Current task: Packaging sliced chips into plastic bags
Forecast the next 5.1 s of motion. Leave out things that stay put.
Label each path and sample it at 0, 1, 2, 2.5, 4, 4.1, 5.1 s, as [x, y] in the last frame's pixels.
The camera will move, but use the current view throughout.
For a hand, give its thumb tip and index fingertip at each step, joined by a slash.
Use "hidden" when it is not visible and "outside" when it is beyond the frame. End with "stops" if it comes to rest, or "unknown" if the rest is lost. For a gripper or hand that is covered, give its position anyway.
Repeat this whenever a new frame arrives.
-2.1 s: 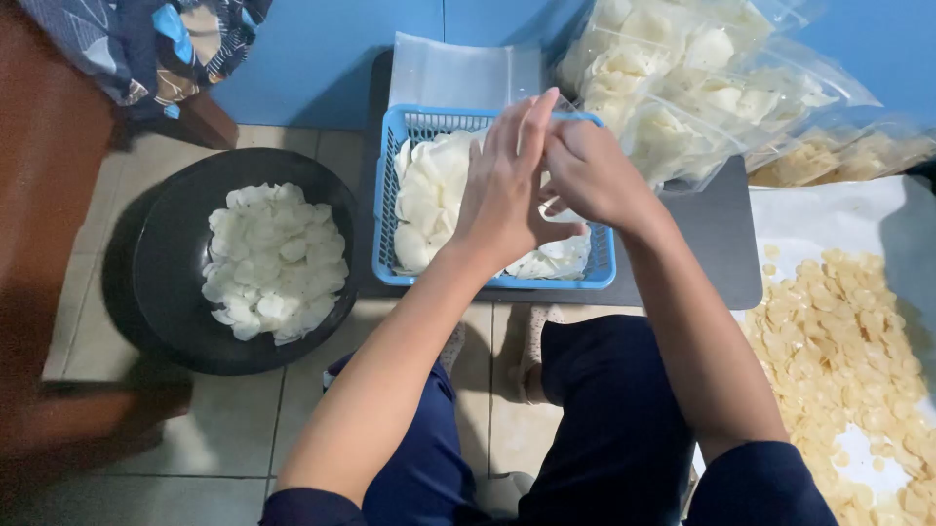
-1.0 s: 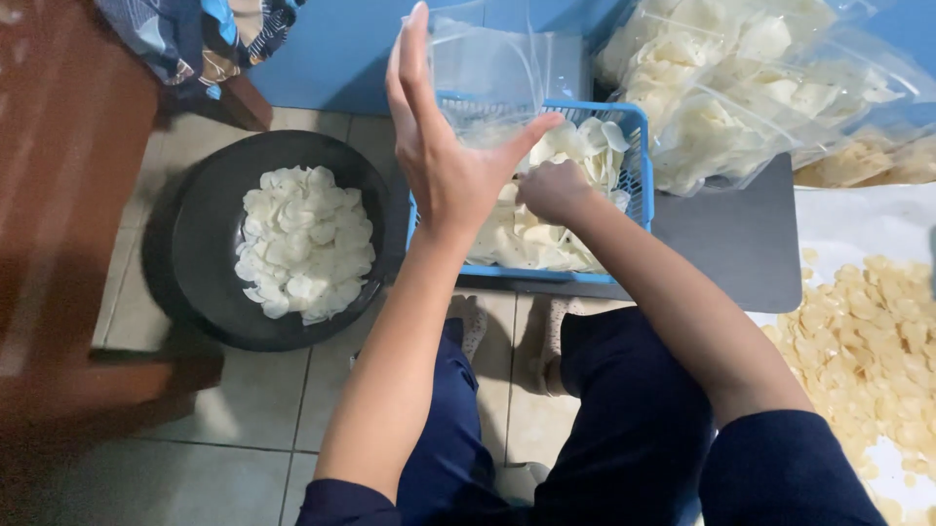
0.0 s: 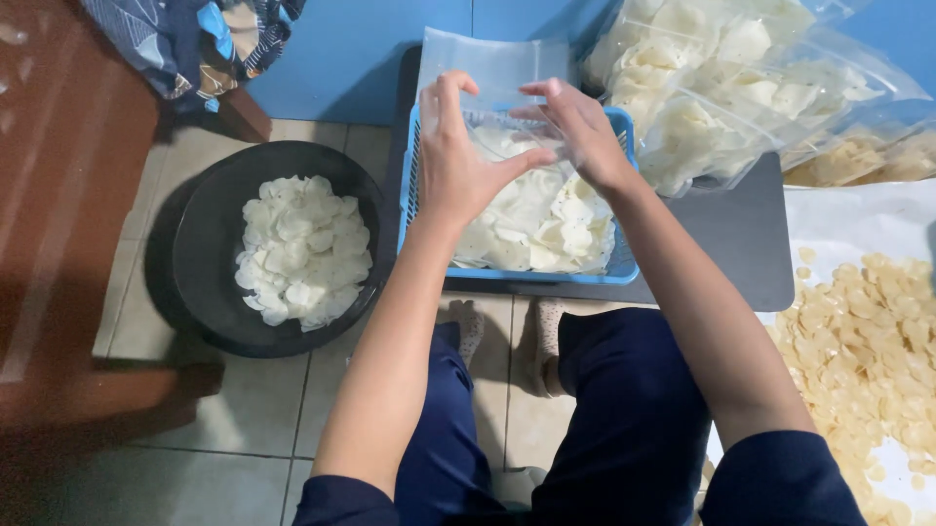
clear zip bag: [512, 153] [520, 160] [521, 161] [525, 168] [526, 166] [527, 166] [511, 149]
white sliced chip: hidden [576, 143] [586, 80] hidden hidden hidden hidden
white sliced chip: hidden hidden hidden hidden [551, 92] [534, 121] hidden
left hand: [549, 156]/[472, 89] [496, 141]/[501, 95] [512, 147]/[505, 105] [512, 146]/[505, 103] [512, 137]/[505, 99] [511, 137]/[503, 100] [482, 124]/[468, 86]
right hand: [551, 86]/[521, 93] [568, 107]/[556, 117] [617, 68]/[614, 75] [541, 127]/[544, 129] [573, 84]/[582, 79] [553, 100]/[558, 96] [550, 207]/[558, 207]

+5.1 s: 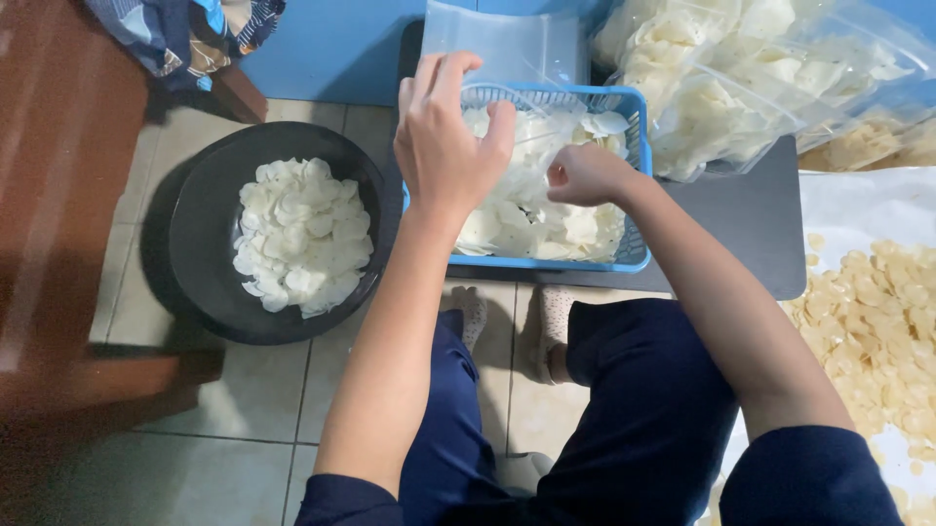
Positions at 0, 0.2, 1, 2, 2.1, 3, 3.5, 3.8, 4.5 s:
clear zip bag: [524, 134] [524, 134] [544, 160] [527, 136] [528, 133] [517, 120] [520, 119] [521, 134] [540, 145]
white sliced chip: hidden [577, 149] [571, 85] hidden hidden hidden hidden hidden hidden
white sliced chip: hidden hidden hidden hidden hidden hidden [532, 218] [584, 148] hidden
left hand: [493, 108]/[479, 66] [493, 110]/[482, 69] [532, 132]/[527, 88] [500, 110]/[487, 65] [499, 110]/[486, 65] [486, 104]/[472, 56] [488, 101]/[471, 53] [486, 102]/[471, 61] [519, 117]/[508, 79]
right hand: [559, 195]/[567, 194] [579, 146]/[582, 152] [591, 72]/[586, 71] [564, 205]/[555, 193] [552, 222]/[553, 207] [541, 217]/[541, 211] [539, 214]/[531, 211] [589, 150]/[586, 145] [587, 65]/[593, 28]

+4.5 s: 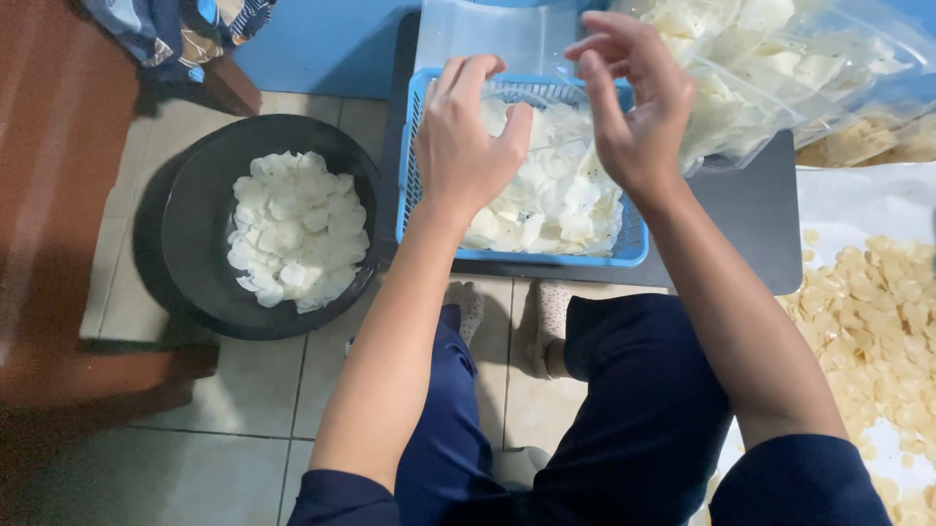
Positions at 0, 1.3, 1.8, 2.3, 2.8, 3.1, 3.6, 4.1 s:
clear zip bag: [535, 139] [525, 104] [540, 133] [515, 101] [511, 98] [528, 130] [548, 149] [550, 147]
white sliced chip: hidden hidden hidden [545, 237] [544, 174] [600, 60] [562, 79] hidden
left hand: [513, 110]/[503, 71] [497, 89]/[472, 40] [515, 104]/[497, 58] [482, 89]/[458, 37] [482, 87]/[452, 35] [502, 96]/[480, 54] [534, 111]/[513, 64] [532, 109]/[511, 60]
right hand: [583, 57]/[589, 18] [598, 91]/[598, 98] [611, 24]/[590, 16] [543, 226]/[546, 223] [559, 186]/[560, 180] [627, 55]/[626, 50] [573, 59]/[581, 52] [599, 48]/[586, 38]

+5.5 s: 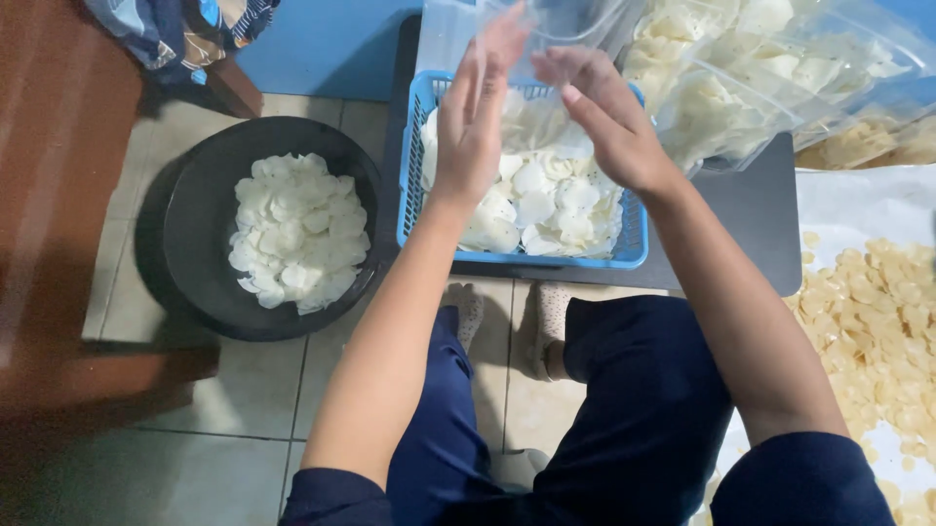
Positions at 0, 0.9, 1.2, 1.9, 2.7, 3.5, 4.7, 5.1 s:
clear zip bag: [534, 88] [538, 158] [535, 160] [518, 139] [516, 148] [526, 149] [514, 136] [513, 136]
white sliced chip: hidden hidden hidden [594, 122] [593, 68] hidden hidden hidden
left hand: [498, 67]/[517, 14] [506, 111]/[522, 106] [522, 130]/[518, 103] [487, 106]/[474, 79] [506, 118]/[491, 79] [514, 122]/[500, 80] [494, 110]/[474, 69] [495, 110]/[475, 70]
right hand: [567, 95]/[550, 53] [615, 66]/[596, 87] [570, 226]/[597, 202] [604, 139]/[610, 127] [601, 77]/[615, 47] [588, 97]/[579, 94] [538, 216]/[539, 208] [522, 228]/[528, 219]

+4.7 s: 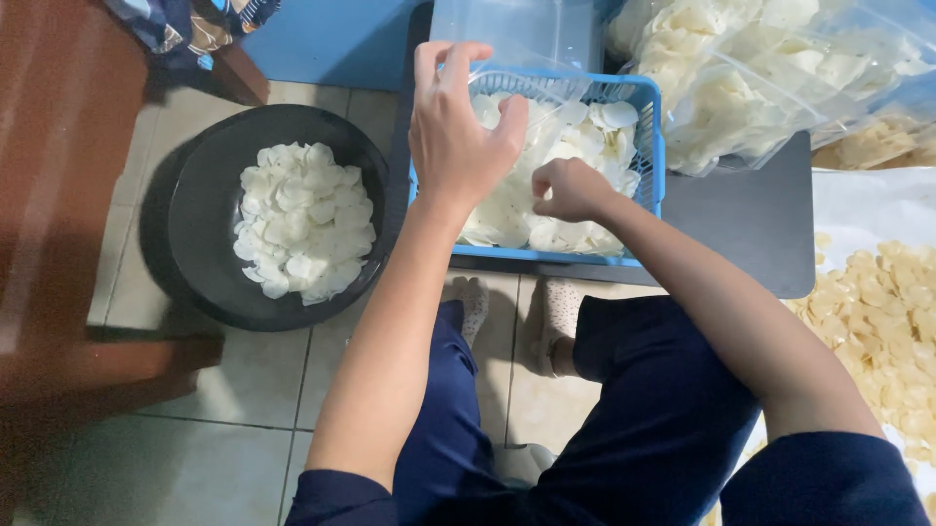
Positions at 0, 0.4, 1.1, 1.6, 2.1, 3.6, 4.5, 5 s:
clear zip bag: [526, 129] [526, 129] [527, 128] [555, 146] [556, 144] [572, 92] [553, 83] [553, 142]
small bunch of white chips: hidden [515, 212] [584, 164] [615, 45] hidden hidden hidden hidden
left hand: [507, 102]/[488, 58] [508, 101]/[489, 60] [508, 102]/[487, 59] [544, 120]/[530, 71] [547, 122]/[528, 71] [569, 107]/[541, 13] [487, 59]/[541, 15] [528, 68]/[536, 35]
right hand: [544, 210]/[545, 202] [529, 222]/[534, 213] [603, 163]/[598, 146] [625, 50]/[647, 38] [606, 60]/[595, 50] [652, 71]/[621, 18] [610, 91]/[575, 42] [592, 118]/[583, 58]

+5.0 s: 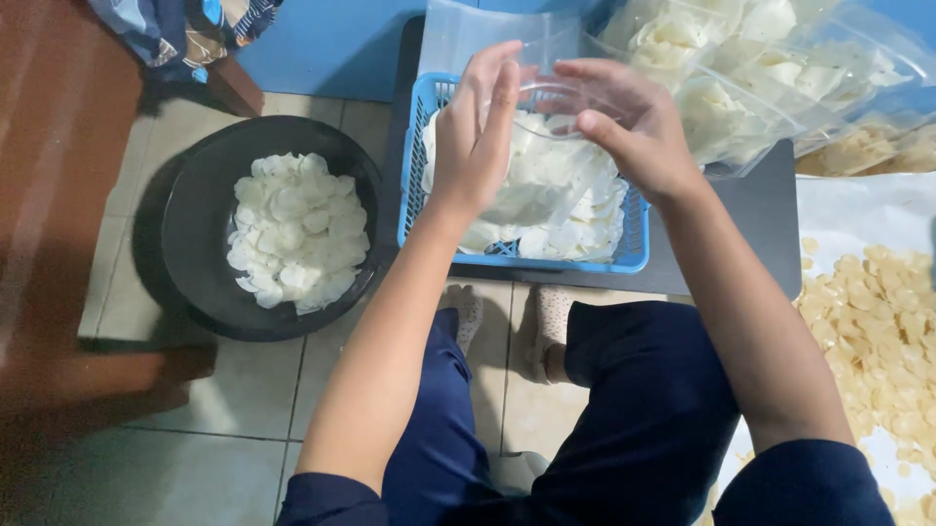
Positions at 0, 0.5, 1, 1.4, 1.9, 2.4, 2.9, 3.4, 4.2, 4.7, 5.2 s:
clear zip bag: [538, 149] [524, 154] [499, 138] [496, 130] [501, 138] [537, 149] [539, 147] [537, 147] [519, 135] [531, 142] [537, 152]
small bunch of white chips: hidden hidden hidden [511, 222] [539, 183] [620, 68] [561, 94] hidden hidden hidden hidden
white sliced chip: hidden hidden hidden hidden hidden hidden hidden hidden [523, 211] [616, 64] [539, 119]
left hand: [509, 78]/[519, 47] [496, 109]/[521, 99] [454, 101]/[464, 85] [453, 99]/[461, 81] [462, 108]/[469, 82] [511, 139]/[523, 101] [521, 147]/[535, 100] [519, 146]/[531, 98] [485, 122]/[493, 89] [505, 126]/[511, 93] [523, 141]/[532, 95]
right hand: [575, 126]/[565, 68] [548, 193]/[536, 74] [551, 209]/[553, 196] [513, 232]/[514, 207] [562, 180]/[561, 173] [623, 83]/[665, 39] [569, 103]/[573, 90] [556, 104]/[547, 101] [532, 218]/[547, 211] [636, 62]/[631, 61] [560, 108]/[560, 108]

